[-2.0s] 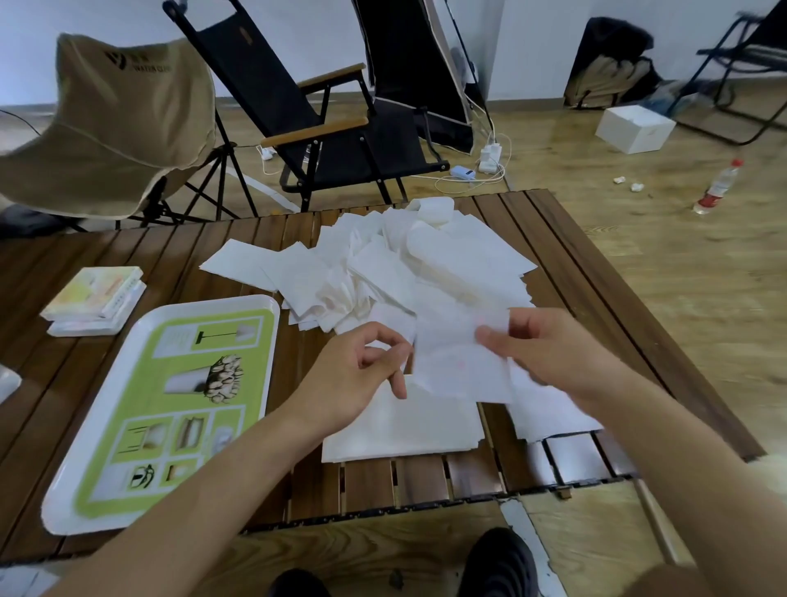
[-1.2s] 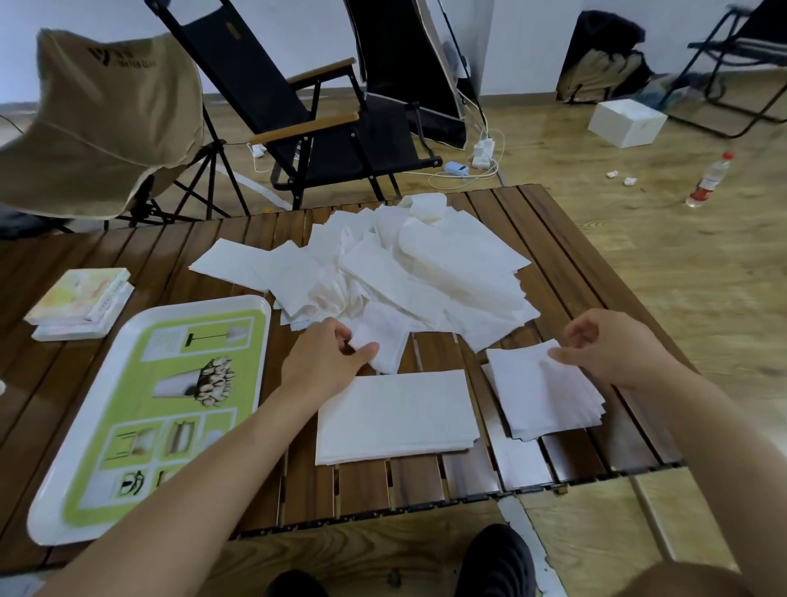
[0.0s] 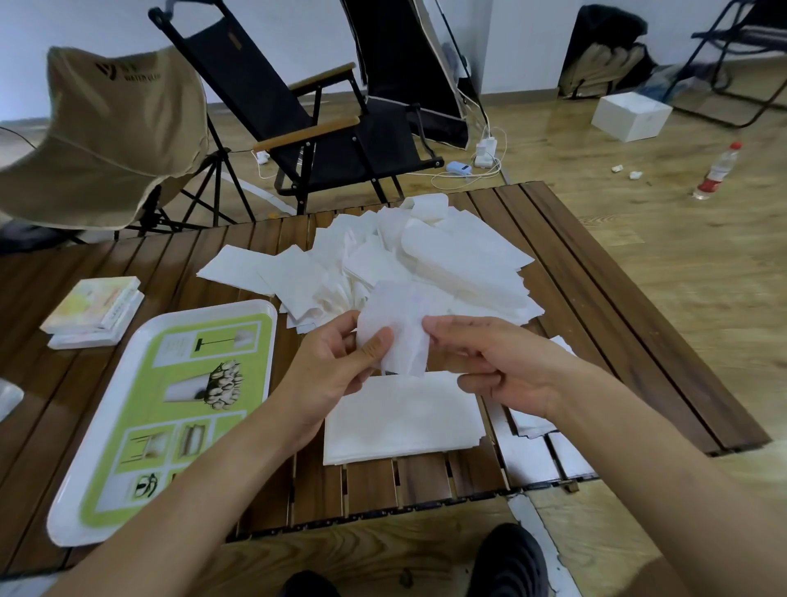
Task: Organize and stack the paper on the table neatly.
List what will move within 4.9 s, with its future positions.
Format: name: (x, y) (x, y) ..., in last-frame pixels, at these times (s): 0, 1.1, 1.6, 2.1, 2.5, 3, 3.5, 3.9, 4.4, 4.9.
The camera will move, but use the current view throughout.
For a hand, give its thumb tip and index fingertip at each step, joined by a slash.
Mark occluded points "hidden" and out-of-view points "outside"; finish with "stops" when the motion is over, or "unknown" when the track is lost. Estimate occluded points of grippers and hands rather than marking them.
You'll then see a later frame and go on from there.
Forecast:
small white tissue: (396, 326) (410, 379) (400, 379) (408, 388) (411, 369) (407, 377) (482, 361) (544, 384) (560, 365) (560, 365)
left hand: (389, 332)/(392, 327) (401, 347)/(405, 338) (388, 338)/(385, 339) (413, 349)/(419, 343) (382, 347)/(402, 338) (380, 335)/(390, 334) (382, 352)/(389, 344) (347, 341)/(352, 337) (343, 299)/(345, 293) (275, 236)/(264, 210)
right hand: (425, 328)/(420, 338) (414, 349)/(427, 334) (420, 359)/(431, 337) (423, 351)/(426, 335) (438, 332)/(450, 301) (432, 351)/(450, 370) (494, 342)/(513, 357) (552, 374)/(564, 378) (514, 384)/(522, 378) (502, 334)/(513, 342)

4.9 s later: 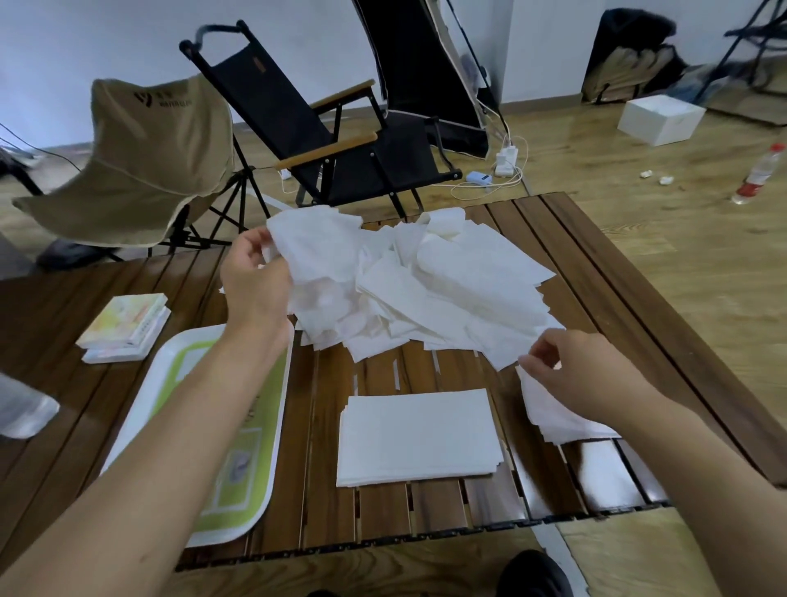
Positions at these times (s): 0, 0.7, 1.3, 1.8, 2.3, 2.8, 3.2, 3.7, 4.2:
long white paper towel: (315, 252) (386, 358) (402, 395) (353, 432) (392, 464) stops
small white tissue: hidden (377, 396) (351, 347) (307, 364) (309, 378) (380, 425) (393, 408) (415, 413) (563, 356)
small white tissue: hidden (363, 414) (336, 394) (301, 391) (273, 377) (273, 377) (273, 377) (273, 377) (307, 387)
left hand: (290, 257)/(280, 231) (369, 352)/(367, 300) (321, 327)/(317, 345) (292, 331)/(295, 325) (306, 334)/(296, 334) (382, 358)/(379, 372) (367, 383)/(384, 376) (379, 386)/(404, 385) (308, 373)/(302, 350)
right hand: (520, 354)/(531, 363) (440, 356)/(424, 339) (456, 359)/(451, 368) (433, 404)/(430, 411) (464, 396)/(494, 386) (422, 384)/(412, 376) (437, 452)/(419, 415) (449, 389)/(452, 402) (580, 339)/(575, 337)

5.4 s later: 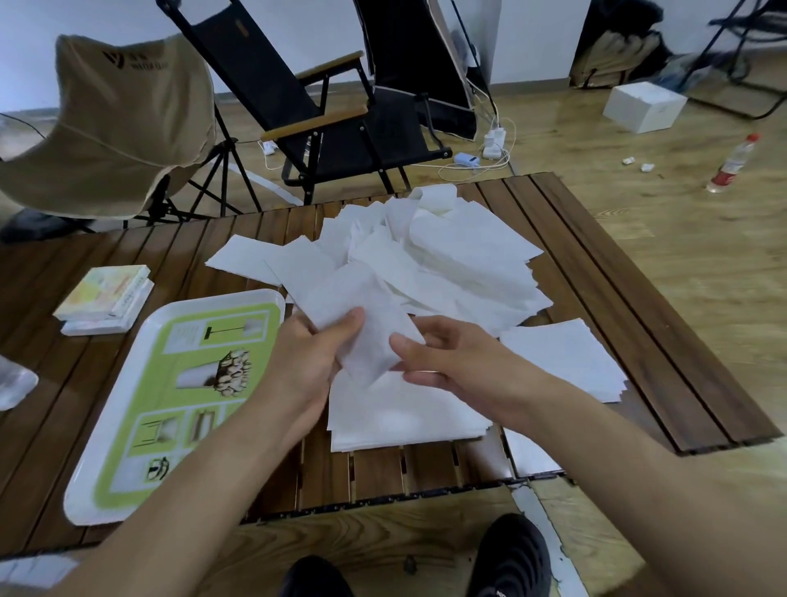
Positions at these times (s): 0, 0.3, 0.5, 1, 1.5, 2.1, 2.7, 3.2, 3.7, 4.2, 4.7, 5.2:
small white tissue: (360, 320) (414, 339) (418, 362) (472, 348) (549, 355) (574, 352) stops
long white paper towel: (301, 265) (301, 265) (301, 265) (301, 265) (301, 265) (328, 267) (390, 343) (411, 389) (405, 398) stops
small white tissue: hidden hidden hidden hidden hidden hidden hidden hidden hidden (327, 281) (394, 312) (459, 339)
left hand: (363, 312)/(363, 292) (394, 337)/(374, 313) (427, 357)/(422, 336) (433, 362)/(432, 355) (343, 335)/(336, 309) (310, 251)/(308, 281) (367, 311)/(386, 311) (360, 358)/(361, 380) (358, 376)/(329, 398) (305, 291)/(312, 286) (361, 291)/(380, 310) (384, 330)/(400, 355)
right hand: (392, 344)/(394, 335) (465, 321)/(465, 334) (510, 302)/(500, 326) (486, 341)/(497, 358) (565, 342)/(596, 349) (499, 311)/(504, 314) (444, 336)/(431, 343) (444, 366)/(446, 373) (447, 373)/(473, 382) (466, 352)/(477, 358) (406, 352)/(420, 300) (466, 326)/(483, 342)

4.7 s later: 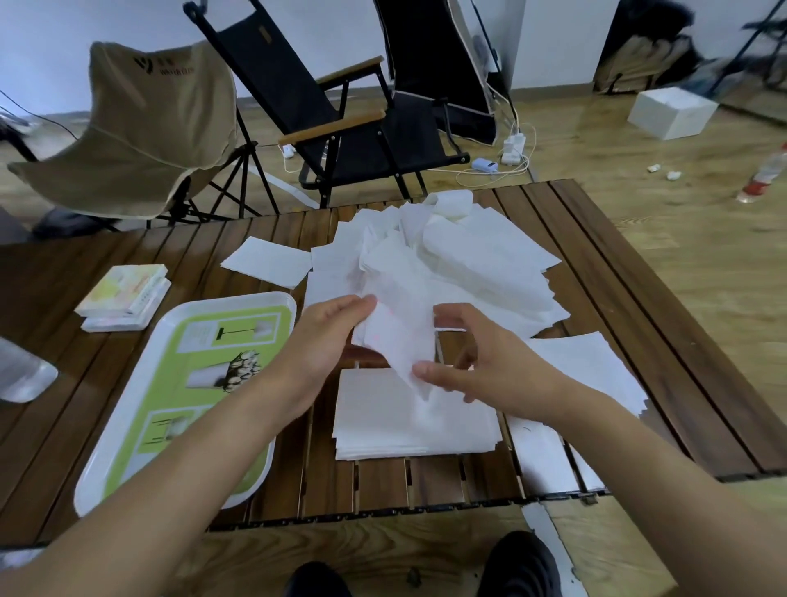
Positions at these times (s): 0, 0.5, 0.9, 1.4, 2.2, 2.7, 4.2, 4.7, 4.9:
small white tissue: (400, 326) (462, 357) (565, 373) (569, 371) (602, 361) stops
small white tissue with pink print: hidden hidden hidden hidden (341, 303) (385, 326) (448, 336) (449, 307) (456, 314)
small white tissue with pink print: hidden hidden hidden hidden (328, 326) (369, 365) (352, 336) (377, 349) (389, 356)
left hand: (371, 298)/(390, 317) (393, 338)/(409, 365) (380, 363)/(391, 388) (369, 340)/(371, 349) (324, 269)/(331, 295) (349, 292)/(377, 282) (312, 276)/(342, 279) (447, 371)/(421, 304) (451, 360)/(434, 312)
right hand: (415, 362)/(432, 308) (477, 337)/(495, 354) (577, 356)/(582, 368) (586, 359)/(607, 359) (533, 311)/(536, 316) (435, 311)/(420, 321) (482, 306)/(499, 313) (479, 282)/(457, 283) (479, 286)/(453, 290)

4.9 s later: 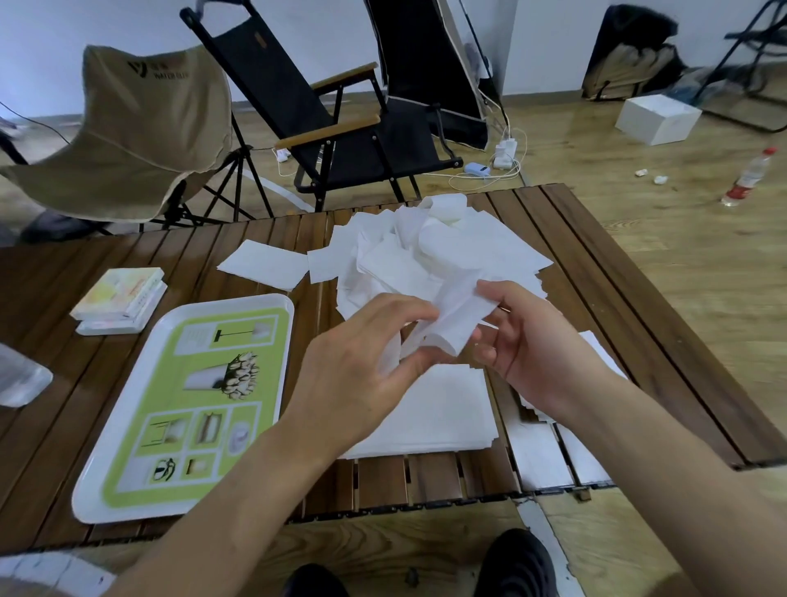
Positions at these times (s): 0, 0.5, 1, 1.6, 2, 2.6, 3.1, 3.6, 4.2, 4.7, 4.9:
small white tissue with pink print: (453, 313) (450, 329) (411, 333) (418, 331) (416, 348) (404, 388) (488, 374) (564, 367) (580, 367) hidden hidden
small white tissue with pink print: (389, 354) (372, 373) (355, 392) (352, 396) (348, 404) (341, 433) (362, 404) (356, 406) (403, 399) (568, 367) (566, 367)
left hand: (449, 358)/(432, 311) (416, 335)/(421, 315) (376, 315)/(388, 297) (359, 319)/(393, 306) (349, 326)/(394, 307) (377, 338)/(413, 330) (392, 339)/(402, 319) (380, 334)/(388, 317) (400, 325)/(406, 303) (390, 343)/(401, 335) (368, 347)/(376, 344)
right hand: (475, 286)/(449, 290) (468, 294)/(448, 308) (457, 307)/(452, 305) (475, 298)/(475, 322) (452, 302)/(462, 341) (435, 347)/(428, 347) (509, 332)/(513, 346) (582, 348)/(591, 358) (407, 377)/(419, 393) (576, 364)/(594, 378) (569, 368)/(590, 377)

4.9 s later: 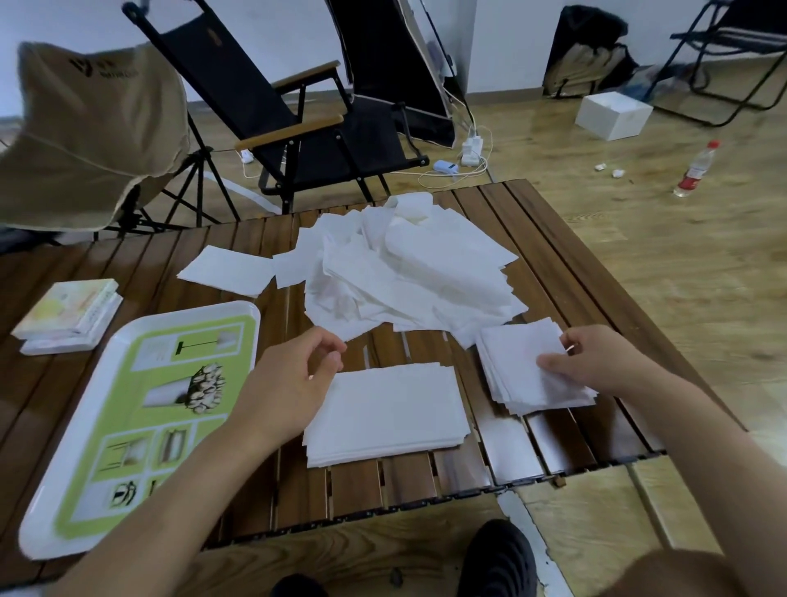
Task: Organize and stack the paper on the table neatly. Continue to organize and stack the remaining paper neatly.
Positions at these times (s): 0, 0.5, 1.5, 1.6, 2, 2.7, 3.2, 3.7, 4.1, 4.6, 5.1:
long white paper towel: (228, 271) (232, 262) (388, 390) (385, 399) (375, 410) stops
folded white tissue: hidden (338, 310) (338, 310) (338, 310) (338, 310) (309, 313) (360, 312) (373, 314) (370, 322) (377, 328) (365, 336)
left hand: (336, 351)/(344, 347) (261, 287)/(255, 281) (328, 361)/(327, 389) (325, 377)/(319, 404) (324, 369)/(313, 372) (279, 296)/(276, 284) (332, 295)/(340, 287) (335, 297)/(350, 303) (329, 294)/(344, 301) (337, 295)/(355, 297) (346, 295)/(361, 296)
right hand: (537, 360)/(556, 368) (507, 316)/(524, 322) (428, 364)/(461, 380) (424, 369)/(471, 378) (431, 377)/(455, 373) (419, 340)/(431, 353) (388, 291)/(381, 298) (397, 294)/(403, 278) (410, 285)/(402, 298) (412, 295)/(411, 335) (396, 295)/(377, 324)

